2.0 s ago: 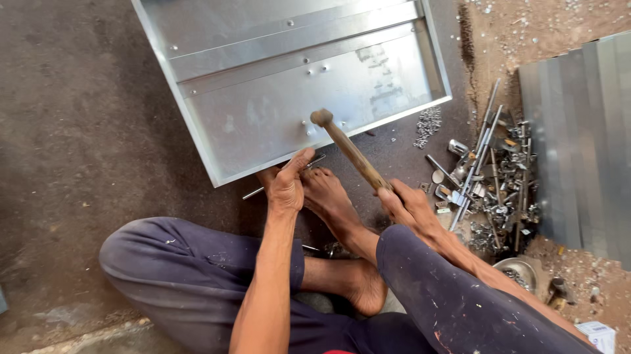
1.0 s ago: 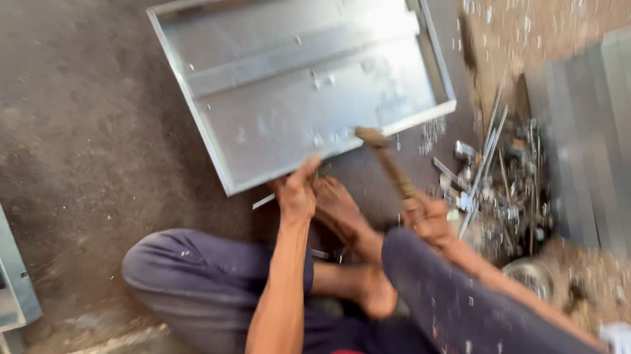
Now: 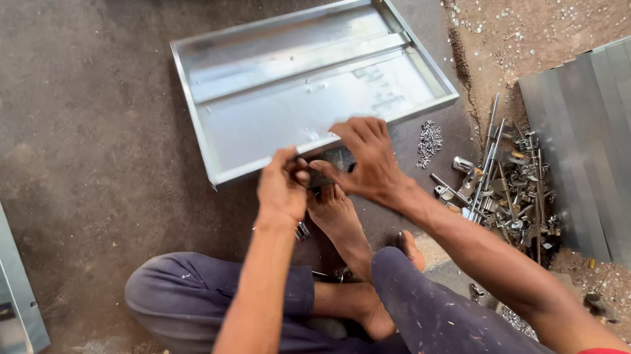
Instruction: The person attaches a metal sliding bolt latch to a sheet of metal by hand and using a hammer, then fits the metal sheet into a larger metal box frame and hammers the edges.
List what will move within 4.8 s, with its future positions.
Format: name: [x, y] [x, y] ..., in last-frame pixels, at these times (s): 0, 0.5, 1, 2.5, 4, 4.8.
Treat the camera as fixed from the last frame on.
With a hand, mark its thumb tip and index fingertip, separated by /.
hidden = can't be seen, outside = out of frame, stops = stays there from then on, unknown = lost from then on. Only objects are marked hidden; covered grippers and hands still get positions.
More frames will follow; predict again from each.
sheet metal door panel with latch fittings: [306, 84] [305, 94] [330, 74] [324, 80] [317, 91] [308, 79]
wooden-handled ball-peen hammer: [375, 181] [363, 177] [363, 177] [363, 177] [362, 177] [487, 204]
left hand: [289, 148]/[290, 151] [221, 136]/[204, 150] [231, 122]/[236, 122] [267, 149]/[270, 148] [266, 152]/[236, 140] [255, 146]/[228, 135]
right hand: [314, 172]/[322, 142] [377, 204]/[384, 176] [351, 170]/[351, 152] [392, 83]/[380, 86] [389, 211]/[387, 218] [381, 197]/[392, 202]

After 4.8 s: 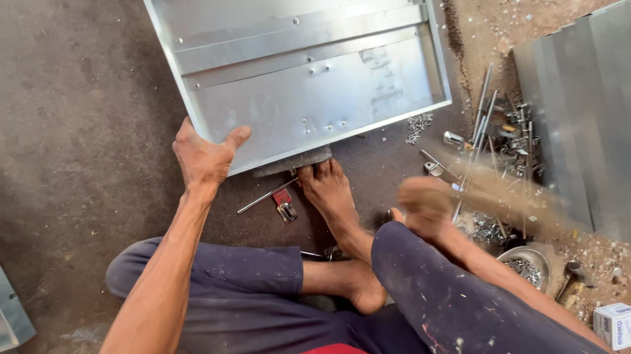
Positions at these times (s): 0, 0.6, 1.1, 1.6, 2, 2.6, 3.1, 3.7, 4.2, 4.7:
sheet metal door panel with latch fittings: [304, 57] [317, 65] [338, 88] [335, 76] [308, 109] stops
wooden-handled ball-peen hammer: [488, 197] [393, 186] [409, 195] [426, 205] stops
metal sliding bolt latch: [280, 198] [280, 198] [280, 198] [250, 220] [255, 172] [309, 120] [305, 120] [304, 112] [308, 113] [294, 111]
left hand: [246, 131]/[218, 119] [317, 171]/[295, 139] [214, 87]/[248, 117] [277, 209]/[287, 192] [260, 153]/[256, 143] [349, 116]/[348, 113] [345, 112]/[343, 112] [335, 104]/[335, 100] [341, 106]/[340, 105] [309, 115]/[307, 105]
right hand: [378, 187]/[389, 191] [405, 205]/[414, 189] [413, 198]/[383, 154] [413, 142]/[404, 149] [443, 184]/[446, 203] [430, 121]/[430, 119] [421, 129]/[423, 129] [419, 112]/[415, 109] [417, 86]/[419, 85] [321, 92]/[321, 91]

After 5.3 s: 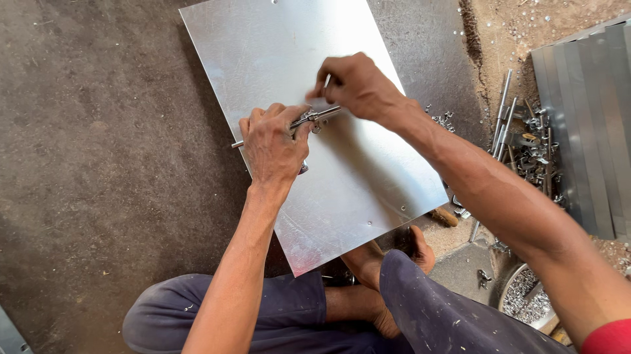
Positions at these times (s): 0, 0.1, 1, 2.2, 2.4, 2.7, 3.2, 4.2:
sheet metal door panel with latch fittings: [314, 133] [314, 133] [314, 133] [305, 128] [328, 137] [521, 56] [333, 84] [236, 56]
metal sliding bolt latch: [293, 128] [291, 129] [283, 137] [286, 136] [318, 101] [352, 124] [425, 176] [282, 113]
rectangular iron anvil block: [265, 253] [265, 253] [265, 253] [265, 253] [265, 253] [265, 253] [290, 190] [309, 141]
left hand: [311, 126]/[305, 112] [308, 125]/[307, 111] [307, 127]/[307, 120] [275, 174]/[252, 149] [323, 183]/[282, 111] [524, 242]/[613, 111] [341, 251]/[335, 228] [199, 68]/[224, 49]
right hand: [315, 85]/[317, 88] [325, 80]/[329, 83] [322, 127]/[319, 120] [318, 127]/[311, 111] [345, 96]/[338, 74] [469, 96]/[460, 67] [416, 137]/[391, 101] [277, 176]/[297, 120]

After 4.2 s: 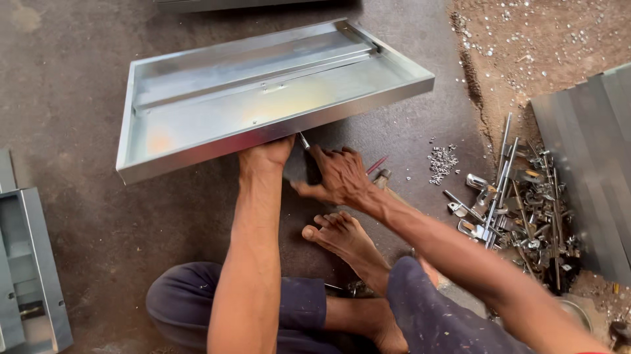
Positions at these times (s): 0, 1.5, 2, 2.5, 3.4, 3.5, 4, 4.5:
sheet metal door panel with latch fittings: [271, 93] [277, 83] [268, 85] [276, 82] [271, 81] [272, 81] [298, 140] [287, 111]
metal sliding bolt latch: [304, 142] [271, 107] [258, 108] [265, 107] [259, 111] [260, 110] [300, 193] [322, 175]
left hand: [245, 104]/[264, 92] [238, 109]/[254, 93] [246, 106]/[264, 91] [255, 105]/[276, 87] [251, 109]/[273, 91] [252, 109]/[276, 90] [254, 155]/[278, 142] [267, 135]/[290, 126]
right hand: [294, 187]/[315, 146] [330, 101]/[327, 94] [306, 112]/[319, 100] [306, 109]/[329, 99] [303, 110]/[328, 99] [304, 108]/[327, 95] [357, 131]/[337, 129] [335, 176]/[334, 155]

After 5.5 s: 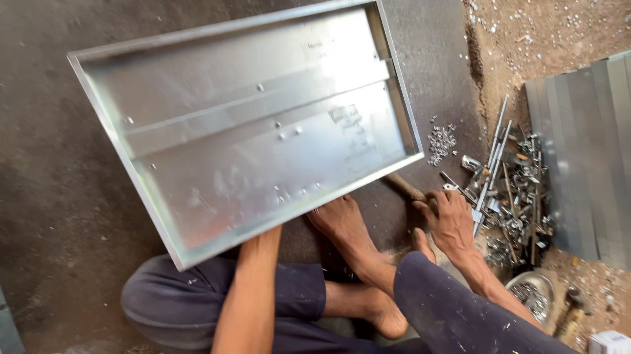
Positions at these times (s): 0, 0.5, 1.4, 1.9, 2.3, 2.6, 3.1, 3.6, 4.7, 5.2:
sheet metal door panel with latch fittings: [261, 120] [272, 121] [273, 119] [278, 134] [311, 107] [307, 112] [304, 105] [313, 110] [328, 113] hidden
wooden-handled ball-peen hammer: [414, 194] [379, 168] [353, 160] [416, 143] [420, 143] [424, 131] [396, 123] [370, 144] [357, 154] [396, 180]
metal sliding bolt latch: hidden hidden [319, 206] [330, 219] [340, 201] [342, 201] [341, 189] [341, 189] [341, 189] outside
left hand: [249, 162]/[268, 151] [249, 156]/[268, 146] [252, 160]/[269, 150] [264, 168]/[280, 159] [297, 168]/[312, 162] [293, 168]/[307, 164] [305, 185]/[333, 130] [308, 177]/[340, 134] [310, 190]/[338, 142] outside
right hand: [420, 206]/[431, 195] [404, 212]/[394, 208] [359, 207]/[359, 201] [409, 195]/[410, 175] [407, 184]/[419, 172] [408, 175]/[423, 169] [404, 176]/[418, 175] [392, 189]/[394, 205] [401, 205]/[395, 194] [409, 215]/[414, 219]

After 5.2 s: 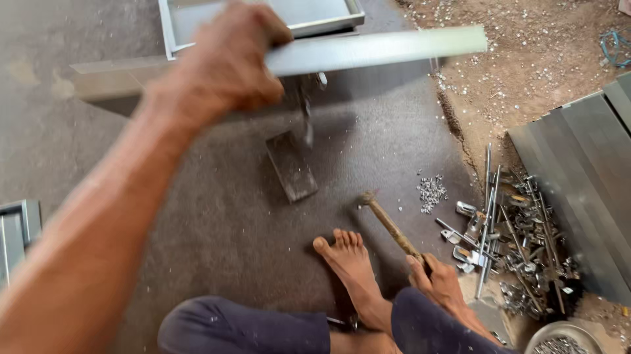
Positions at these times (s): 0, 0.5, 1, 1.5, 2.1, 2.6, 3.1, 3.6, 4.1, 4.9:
sheet metal door panel with latch fittings: [296, 61] outside [285, 13] stops
wooden-handled ball-peen hammer: [394, 232] [390, 233] [391, 242] [391, 242] [391, 242] [391, 242] [391, 242] [391, 242] [404, 238] [424, 232]
rectangular iron anvil block: [292, 166] [292, 166] [292, 166] [292, 166] [292, 166] [329, 214] [347, 229] hidden hidden hidden
plain sheet metal door panel: hidden hidden hidden hidden hidden outside [439, 97] [311, 190] [310, 167] [329, 155]
left hand: [260, 85]/[278, 63] outside [258, 22]/[256, 1] [294, 221]/[281, 198] [288, 181]/[226, 169] [315, 240]/[305, 192] [362, 169]/[353, 150] [289, 232]/[287, 225] [282, 239]/[275, 231] [437, 245]/[425, 221]
right hand: [411, 265]/[419, 270] [415, 259]/[419, 247] [410, 244]/[409, 236] [418, 243]/[418, 238] [352, 264]/[351, 242] [310, 246]/[317, 233] [320, 269]/[323, 256] [437, 198]/[421, 201] [407, 203]/[405, 205] [434, 244]/[448, 218]

